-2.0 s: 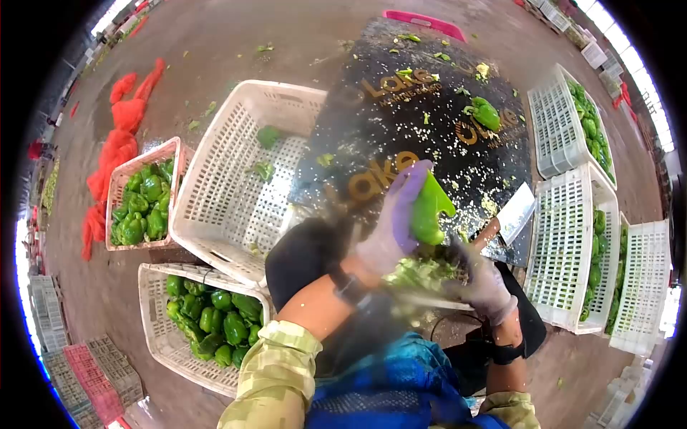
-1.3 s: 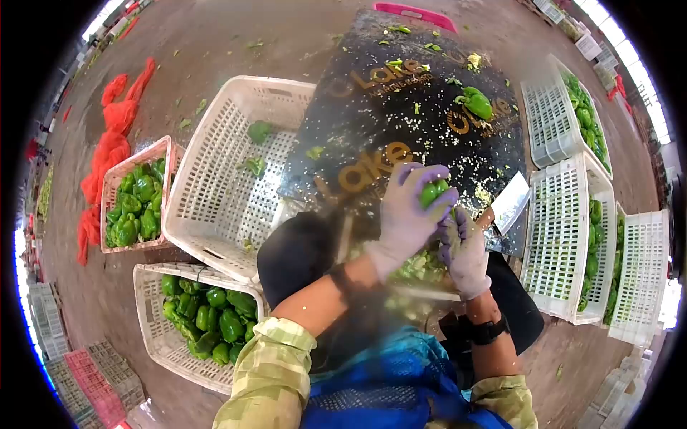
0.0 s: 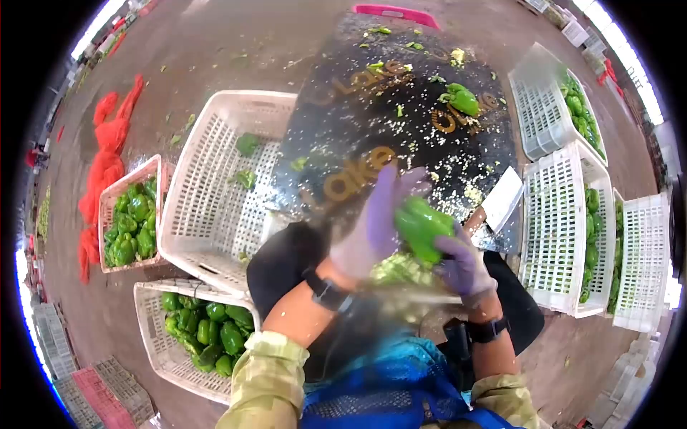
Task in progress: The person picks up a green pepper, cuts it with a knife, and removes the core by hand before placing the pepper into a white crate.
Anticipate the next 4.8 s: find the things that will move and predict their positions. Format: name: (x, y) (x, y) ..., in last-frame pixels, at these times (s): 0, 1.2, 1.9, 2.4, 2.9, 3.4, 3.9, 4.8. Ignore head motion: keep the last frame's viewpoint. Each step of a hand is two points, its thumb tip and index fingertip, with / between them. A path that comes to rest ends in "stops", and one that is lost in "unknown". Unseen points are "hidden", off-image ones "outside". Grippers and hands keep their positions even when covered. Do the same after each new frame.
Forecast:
green pepper half: (463, 100) (454, 81) (410, 237) (398, 246) (369, 208) (390, 214) (402, 211) (410, 190)
left hand: (394, 172)/(418, 168) (394, 156)/(413, 163) (426, 218)/(434, 182) (419, 197)/(435, 186) (367, 160)/(397, 153) (389, 166)/(417, 164) (402, 176)/(435, 183) (435, 203)/(405, 164)
right hand: (448, 245)/(443, 220) (444, 104)/(455, 84) (428, 264)/(421, 213) (420, 264)/(418, 224) (432, 280)/(448, 233) (403, 242)/(417, 198) (412, 231)/(426, 197) (433, 218)/(430, 210)

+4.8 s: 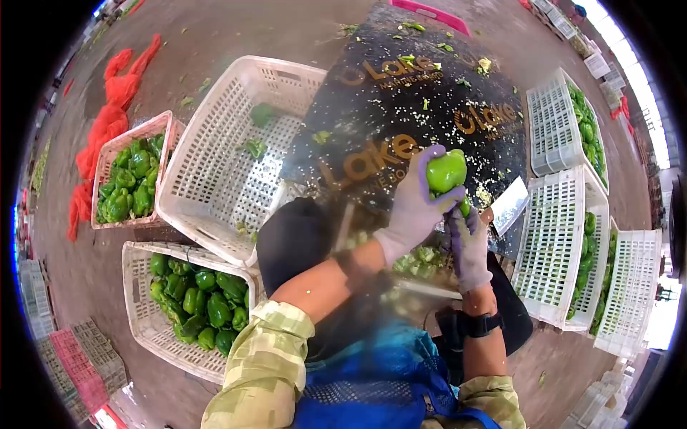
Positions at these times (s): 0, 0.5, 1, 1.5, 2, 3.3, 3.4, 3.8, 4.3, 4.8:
green pepper half: (447, 174) (436, 187) (434, 181) (437, 201) (448, 202) (428, 182) (424, 188) (424, 170) (412, 144) (503, 214)
left hand: (462, 192)/(439, 151) (437, 177)/(434, 159) (442, 167)/(422, 149) (444, 223)/(457, 182) (452, 179)/(469, 186) (437, 169)/(419, 159) (428, 168)/(424, 170) (428, 163)/(432, 148) (420, 140)/(421, 129) (433, 155)/(450, 165)
right hand: (453, 208)/(449, 201) (445, 232)/(434, 232) (467, 206)/(455, 209) (459, 208)/(467, 193) (482, 217)/(463, 199) (441, 211)/(442, 211) (438, 211)/(440, 209) (440, 243)/(452, 218) (422, 265)/(426, 237) (512, 229)/(506, 194)

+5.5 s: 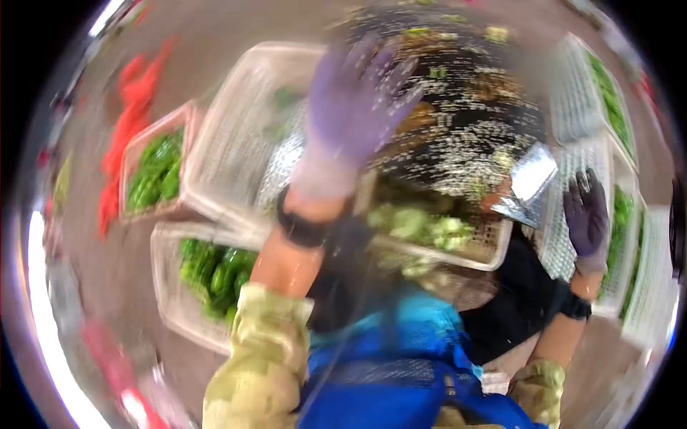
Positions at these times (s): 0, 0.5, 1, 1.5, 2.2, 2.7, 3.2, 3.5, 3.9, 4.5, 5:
round green bell pepper: (284, 99) (284, 99) (284, 99) (284, 99) (284, 99) (287, 97) (301, 115) (297, 112) (411, 104) (445, 148) (452, 152)
green pepper piece: (274, 131) (274, 131) (274, 131) (274, 131) (274, 131) (274, 131) (274, 131) (274, 131) (274, 131) (283, 127) (250, 89)
left hand: (335, 47)/(379, 41) (166, 272)/(171, 259) (259, 244)/(253, 239) (217, 142)/(215, 140) (284, 107)/(281, 98) (284, 101)/(277, 94) (294, 115)/(292, 99) (297, 112)/(289, 102) (375, 108)/(387, 79) (282, 125)/(279, 112) (233, 82)/(258, 75)
right hand: (595, 197)/(589, 172) (495, 170)/(488, 150) (499, 195)/(497, 172) (490, 157)/(496, 149) (475, 153)/(477, 153) (476, 147)/(484, 144) (495, 172)/(493, 165) (489, 154)/(484, 154) (411, 130)/(428, 84) (433, 145)/(429, 118) (442, 157)/(436, 114)

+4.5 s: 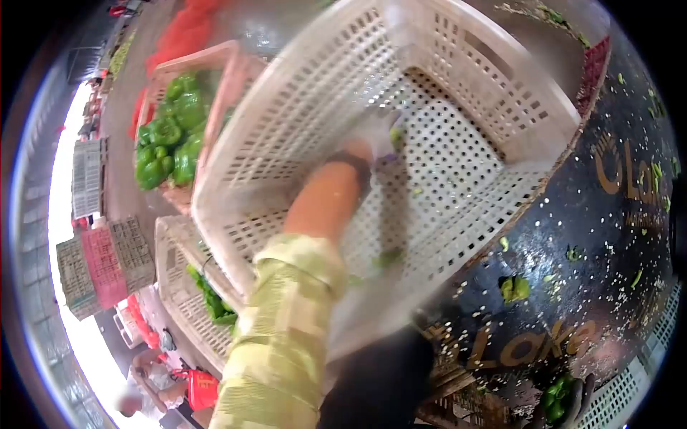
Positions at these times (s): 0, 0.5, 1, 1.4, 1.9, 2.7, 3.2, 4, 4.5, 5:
green pepper piece: (395, 137) (375, 149) hidden hidden hidden hidden hidden hidden hidden hidden
mostly empty white crate: (381, 166) (381, 166) (381, 166) (381, 166) (381, 166) (373, 41) outside stops
white crate of green peppers: (202, 295) (202, 295) (202, 295) (202, 295) (202, 295) (202, 295) (202, 295) (261, 293) (269, 281) (296, 256)
left hand: (396, 139)/(400, 111) (302, 127)/(432, 117) unknown
right hand: (552, 398)/(581, 377) (544, 415)/(587, 386) outside unknown

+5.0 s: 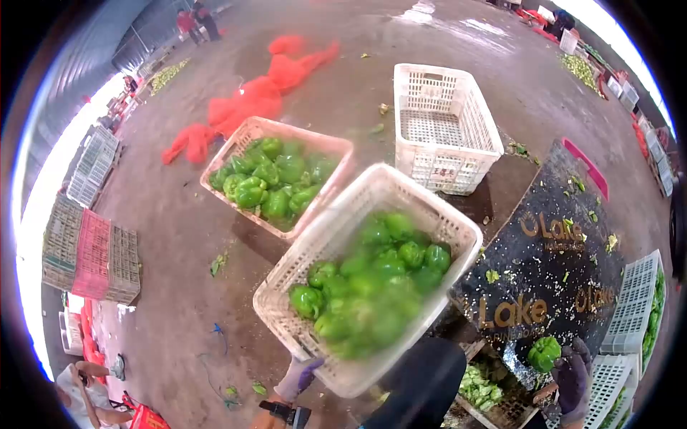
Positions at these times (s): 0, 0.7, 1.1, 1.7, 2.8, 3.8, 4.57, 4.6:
round green bell pepper: (544, 354) (544, 354) (547, 354) (569, 384) (550, 336) (543, 340) (567, 326) (567, 326)
white crate of green peppers: (368, 279) (399, 239) (392, 253) stops
wooden-handled cleaver: (568, 378) (568, 378) (568, 378) (570, 382) (562, 354) (556, 327) (539, 327) (539, 327)
split green bell pepper: hidden hidden hidden hidden (419, 303) (419, 303) (406, 276) (407, 274)
left hand: (324, 359)/(316, 336) (352, 307)/(343, 284) (348, 329)/(344, 312) (565, 376)/(564, 343) (550, 340)/(556, 322) (554, 344)/(549, 330) (392, 285)/(395, 258) (395, 287)/(399, 261)
right hand: (578, 357)/(579, 340) (561, 373)/(568, 359) (532, 366)/(566, 342) (545, 392)/(564, 385) (545, 407)/(547, 400) (542, 379)/(550, 367) (533, 374)/(544, 360) (531, 375)/(543, 360)

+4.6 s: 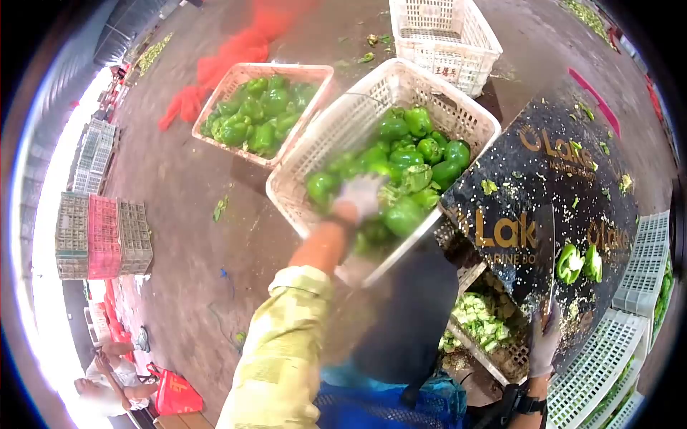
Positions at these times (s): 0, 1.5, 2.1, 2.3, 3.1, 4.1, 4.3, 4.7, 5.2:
wooden-handled cleaver: (546, 257) (590, 316) stops
split green bell pepper: (395, 190) (549, 321) (537, 344) (530, 366) (501, 392) (519, 341) (522, 354) (526, 336) (529, 342)
left hand: (382, 204)/(385, 177) (542, 340)/(552, 295) (543, 381)/(555, 342) (532, 389)/(545, 366) (526, 404)/(521, 408) (528, 323)/(549, 324) (535, 342)/(547, 338) (541, 355)/(542, 312) (543, 361)/(551, 320)
right hand: (538, 314)/(551, 298) (565, 372)/(596, 347) (523, 379)/(541, 356) (499, 404)/(527, 385) (475, 422)/(496, 394) (538, 383)/(573, 367) (513, 390)/(536, 370) (522, 382)/(531, 373) (515, 391)/(515, 379)

